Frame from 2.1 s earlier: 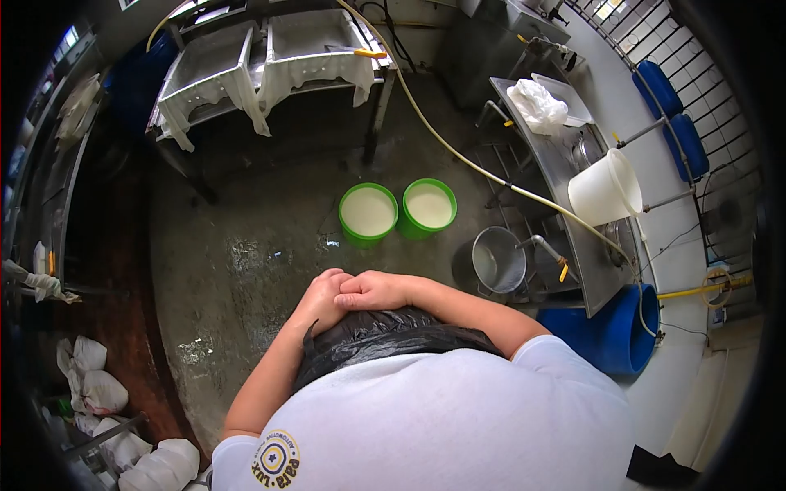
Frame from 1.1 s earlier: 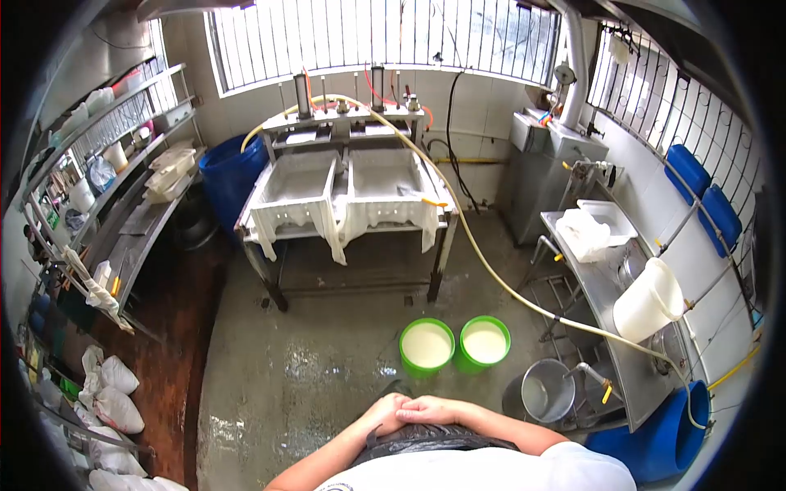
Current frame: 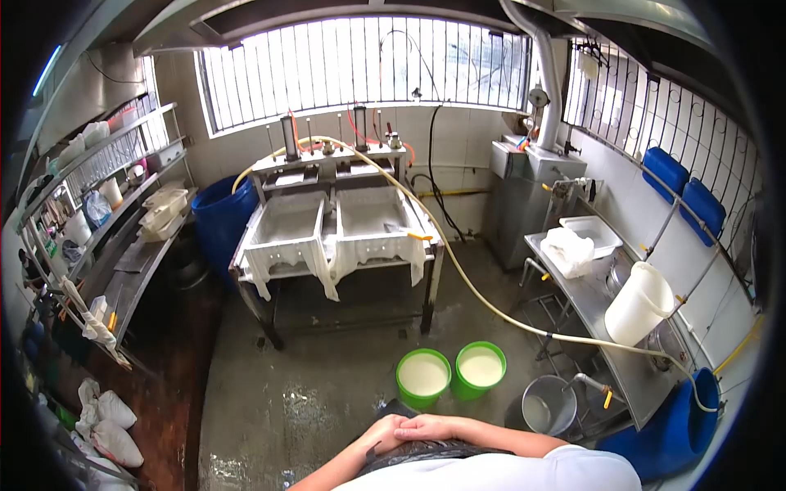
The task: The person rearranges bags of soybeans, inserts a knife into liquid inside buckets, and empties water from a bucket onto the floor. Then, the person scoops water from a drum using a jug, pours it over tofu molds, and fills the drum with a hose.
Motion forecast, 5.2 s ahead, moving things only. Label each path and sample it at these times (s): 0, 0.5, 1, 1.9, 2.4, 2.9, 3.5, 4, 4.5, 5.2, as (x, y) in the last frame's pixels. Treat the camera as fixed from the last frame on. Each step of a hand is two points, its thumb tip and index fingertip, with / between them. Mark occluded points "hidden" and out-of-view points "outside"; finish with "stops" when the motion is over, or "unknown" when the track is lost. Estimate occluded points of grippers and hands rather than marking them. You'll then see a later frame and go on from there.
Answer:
left hand: (412, 436)/(410, 431) (408, 435)/(406, 431) (407, 434)/(407, 430) (408, 433)/(407, 430) (407, 434)/(407, 432) (407, 435)/(406, 431) (393, 434)/(393, 431) (352, 433)/(355, 429) (298, 417)/(299, 415) (232, 328)/(231, 329)
right hand: (397, 434)/(398, 441) (393, 435)/(393, 441) (392, 434)/(391, 440) (393, 433)/(393, 440) (393, 435)/(393, 441) (392, 434)/(392, 441) (377, 434)/(380, 441) (336, 433)/(341, 438) (276, 414)/(285, 420) (217, 327)/(226, 339)

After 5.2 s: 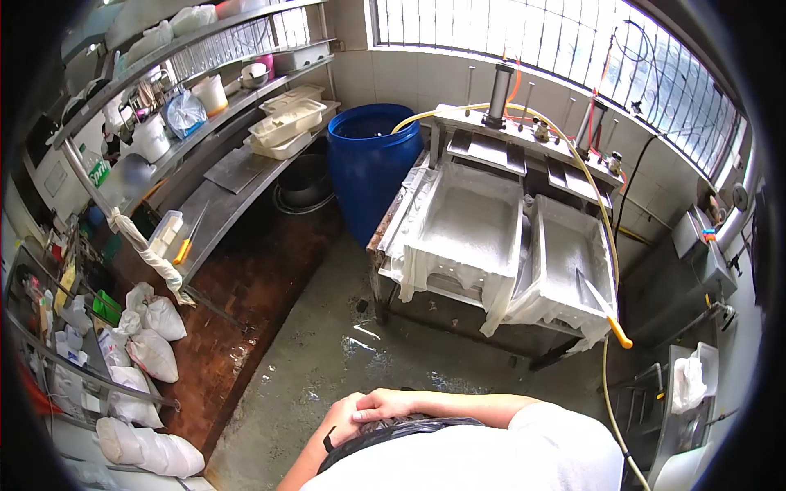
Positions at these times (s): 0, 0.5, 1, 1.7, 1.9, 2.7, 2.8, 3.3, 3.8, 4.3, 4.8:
left hand: (376, 415)/(370, 405) (315, 319)/(315, 316) (284, 269)/(285, 270) (299, 193)/(299, 193) (308, 177)/(309, 180) (326, 127)/(326, 128) (332, 118)/(330, 117) (349, 122)/(342, 124) stops
right hand: (355, 417)/(359, 418) (295, 315)/(306, 327) (264, 261)/(275, 273) (286, 182)/(291, 196) (297, 169)/(300, 181) (327, 121)/(328, 124) (340, 112)/(341, 114) (362, 120)/(368, 122) stops

